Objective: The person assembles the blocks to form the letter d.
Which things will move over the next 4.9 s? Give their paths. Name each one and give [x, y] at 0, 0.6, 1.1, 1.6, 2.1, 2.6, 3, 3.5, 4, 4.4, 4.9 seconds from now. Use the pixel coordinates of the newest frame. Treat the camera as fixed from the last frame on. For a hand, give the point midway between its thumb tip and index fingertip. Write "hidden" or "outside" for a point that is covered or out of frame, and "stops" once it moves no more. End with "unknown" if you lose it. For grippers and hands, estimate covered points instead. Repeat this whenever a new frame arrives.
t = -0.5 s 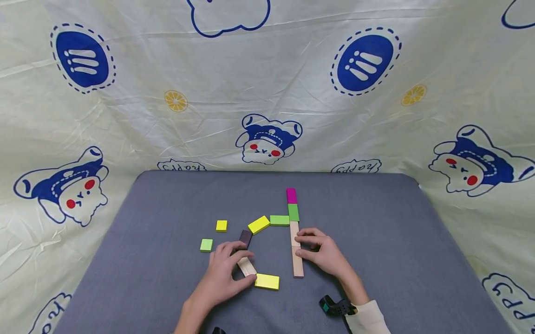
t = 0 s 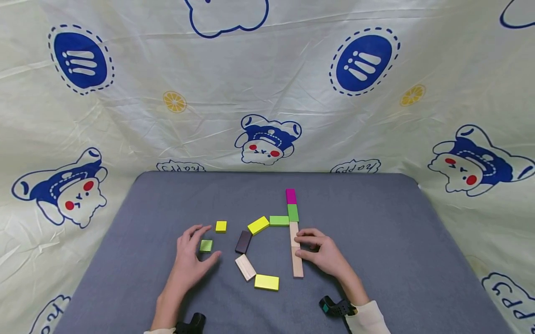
small light green square block: [206, 246] [206, 246] [206, 246] [208, 246] [217, 248] [232, 254] [252, 258] [277, 270] [288, 282] stops
left hand: [227, 240] [218, 240] [219, 243] [221, 245] [230, 246] [245, 253] [265, 258] [290, 271] [300, 281] stops

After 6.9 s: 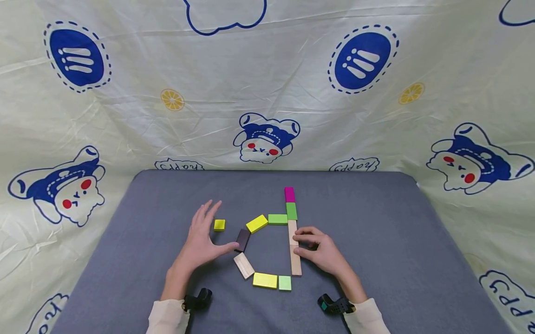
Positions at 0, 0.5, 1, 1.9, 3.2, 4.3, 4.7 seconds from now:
small yellow square block: [219, 225] [219, 225] [219, 225] [220, 226] [238, 243] [275, 272] [291, 281]
left hand: [240, 222] [229, 219] [231, 220] [234, 226] [253, 244] [289, 273] [304, 281]

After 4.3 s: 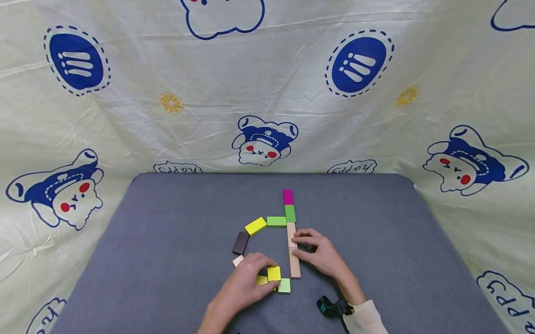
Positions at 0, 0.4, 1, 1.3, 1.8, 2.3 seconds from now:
small yellow square block: [274, 274] [290, 283] [297, 283] [297, 285] [296, 285] hidden
left hand: [288, 275] [303, 282] [308, 283] stops

